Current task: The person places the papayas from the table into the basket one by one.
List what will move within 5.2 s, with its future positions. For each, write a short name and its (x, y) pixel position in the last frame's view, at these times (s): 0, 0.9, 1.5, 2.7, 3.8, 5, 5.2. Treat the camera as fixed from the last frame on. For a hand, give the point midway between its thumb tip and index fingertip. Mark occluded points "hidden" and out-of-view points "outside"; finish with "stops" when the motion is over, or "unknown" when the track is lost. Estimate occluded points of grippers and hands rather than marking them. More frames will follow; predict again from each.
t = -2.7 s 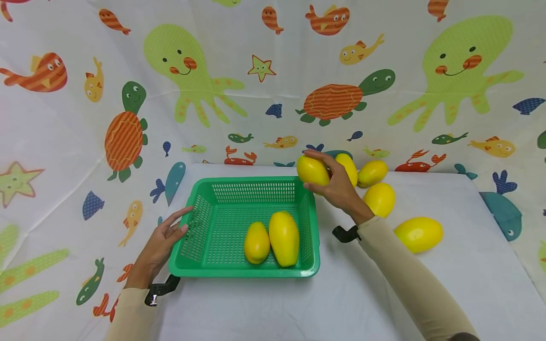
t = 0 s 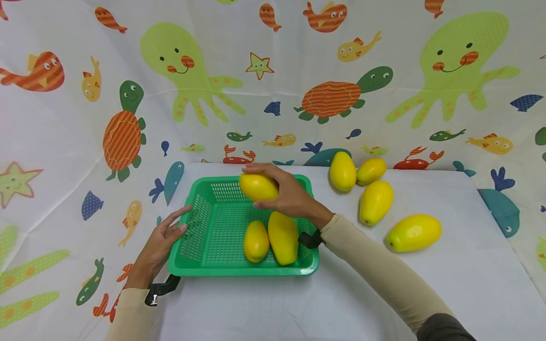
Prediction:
small yellow papaya: (258, 187) (239, 199) (230, 211) (221, 239) (221, 252) stops
right hand: (243, 186) (222, 200) (213, 215) (203, 246) (204, 256) (209, 254) (210, 253)

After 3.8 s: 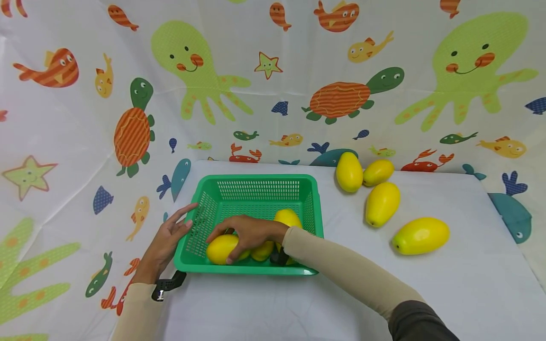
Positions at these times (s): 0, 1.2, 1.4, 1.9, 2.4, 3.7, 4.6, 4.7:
right hand: (209, 253) (214, 251) (215, 250) (214, 237) (218, 214) (270, 177) (297, 174) (300, 174)

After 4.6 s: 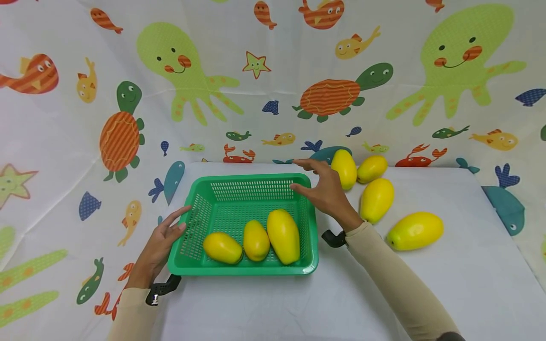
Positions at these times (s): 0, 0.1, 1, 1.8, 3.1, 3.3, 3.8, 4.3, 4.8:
medium yellow papaya: (377, 201) (377, 201) (377, 201) (377, 201) (377, 201) (375, 199) (366, 200) (349, 203) (335, 185)
right hand: (289, 173) (291, 173) (306, 175) (328, 174) (368, 189) (368, 192) (363, 196) (345, 199) (331, 182)

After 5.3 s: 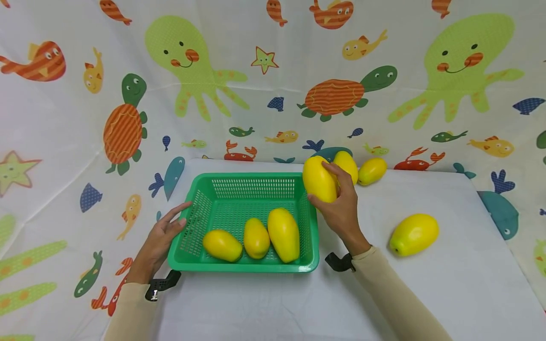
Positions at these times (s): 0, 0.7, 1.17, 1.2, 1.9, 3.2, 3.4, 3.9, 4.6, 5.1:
medium yellow papaya: (320, 181) (298, 187) (289, 190) (288, 190) (281, 192) (279, 197) stops
right hand: (312, 180) (288, 187) (280, 191) (279, 191) (272, 195) (269, 200) (268, 200) (269, 202) (267, 202) (275, 196)

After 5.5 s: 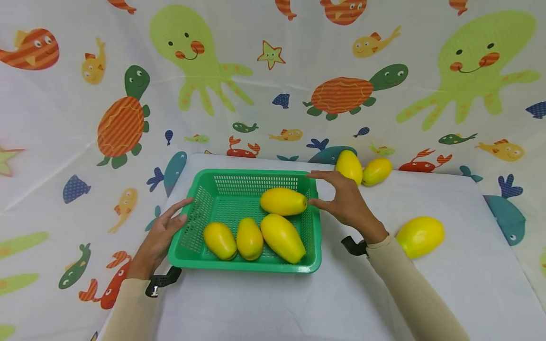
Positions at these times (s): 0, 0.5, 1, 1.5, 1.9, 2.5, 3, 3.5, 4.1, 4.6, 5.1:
large yellow papaya: (419, 237) (419, 237) (419, 237) (419, 237) (419, 237) (408, 231) (390, 228) (368, 224) (344, 214) (323, 206) (302, 196)
right hand: (304, 189) (337, 185) (377, 193) (404, 207) (412, 217) (405, 223) (386, 222) (360, 216) (333, 208) (313, 202) (290, 193)

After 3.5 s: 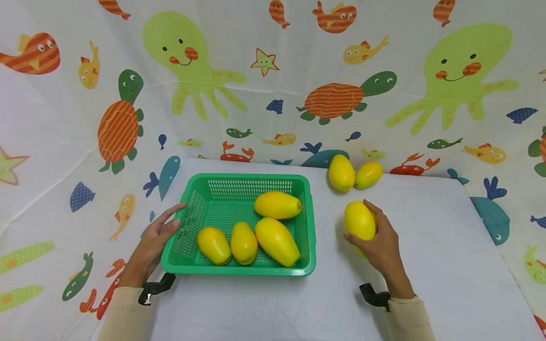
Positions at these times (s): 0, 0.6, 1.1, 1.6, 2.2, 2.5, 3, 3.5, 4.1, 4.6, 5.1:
large yellow papaya: (360, 224) (337, 214) (317, 206) (296, 196) (274, 190) (259, 187) (246, 183) (236, 181) (230, 188) (231, 195) (233, 199)
right hand: (352, 217) (326, 209) (306, 203) (284, 193) (262, 188) (246, 185) (233, 182) (225, 180) (219, 187) (220, 194) (223, 200)

